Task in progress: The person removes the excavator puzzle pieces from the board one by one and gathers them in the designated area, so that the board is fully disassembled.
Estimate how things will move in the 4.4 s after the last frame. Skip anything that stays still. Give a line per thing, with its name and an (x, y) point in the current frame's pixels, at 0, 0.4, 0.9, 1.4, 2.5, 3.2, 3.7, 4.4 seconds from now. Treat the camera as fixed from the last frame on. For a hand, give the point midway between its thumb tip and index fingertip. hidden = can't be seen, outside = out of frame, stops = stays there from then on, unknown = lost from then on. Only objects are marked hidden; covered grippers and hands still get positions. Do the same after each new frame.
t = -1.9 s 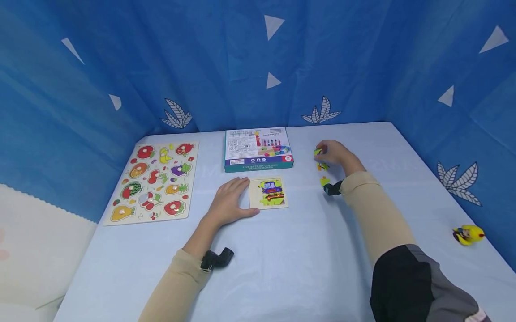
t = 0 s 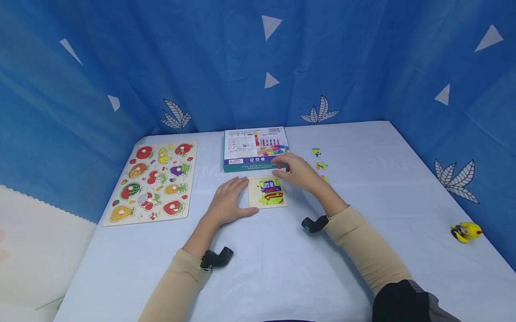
blue cab window puzzle piece: (266, 184) (263, 184) (264, 184) (264, 183) (266, 179) (323, 155) (333, 149) (335, 150)
right hand: (271, 168) (259, 185) (260, 186) (259, 185) (259, 183) (316, 156) (330, 148) (334, 151)

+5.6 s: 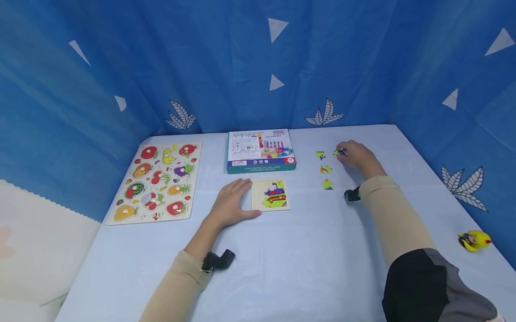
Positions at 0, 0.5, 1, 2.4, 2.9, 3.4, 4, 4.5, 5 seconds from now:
right hand: (340, 153) (324, 140) (279, 170) (267, 196) (267, 194) stops

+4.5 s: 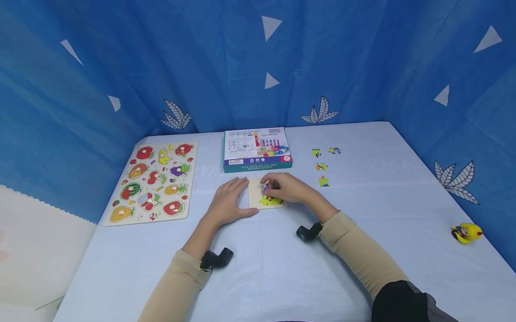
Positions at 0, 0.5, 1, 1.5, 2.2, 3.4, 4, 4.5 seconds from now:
purple and red center puzzle piece: (266, 188) (269, 186) (268, 186) (269, 187) (281, 180) (343, 163) (345, 164) hidden
right hand: (261, 191) (262, 190) (262, 191) (263, 192) (278, 184) (342, 164) (342, 163) (326, 164)

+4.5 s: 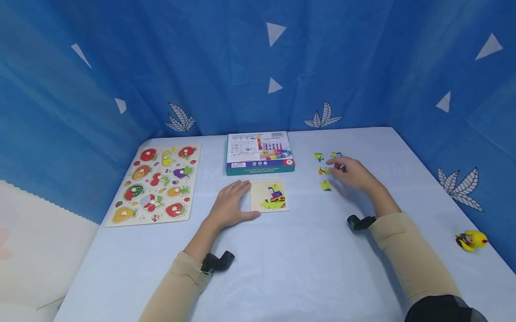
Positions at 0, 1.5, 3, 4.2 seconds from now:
right hand: (329, 168) (261, 210) stops

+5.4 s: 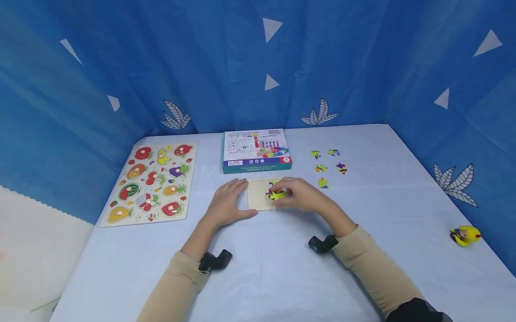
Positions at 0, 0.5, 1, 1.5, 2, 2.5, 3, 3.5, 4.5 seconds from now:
yellow-green edge puzzle piece with track: (277, 195) (328, 183) (349, 187) stops
right hand: (272, 199) (324, 188) (345, 188) (345, 188) (318, 181) (275, 185) (272, 187) (272, 186) (270, 178)

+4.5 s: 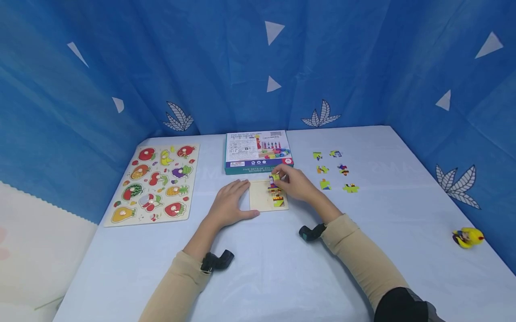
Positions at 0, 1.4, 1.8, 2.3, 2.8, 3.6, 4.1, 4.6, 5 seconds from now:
green and purple corner puzzle piece: (276, 177) (276, 181) (275, 179) (287, 173) (345, 156) (358, 156) stops
right hand: (272, 179) (271, 183) (271, 181) (285, 174) (343, 156) (360, 156) (359, 158) (362, 157) (356, 148)

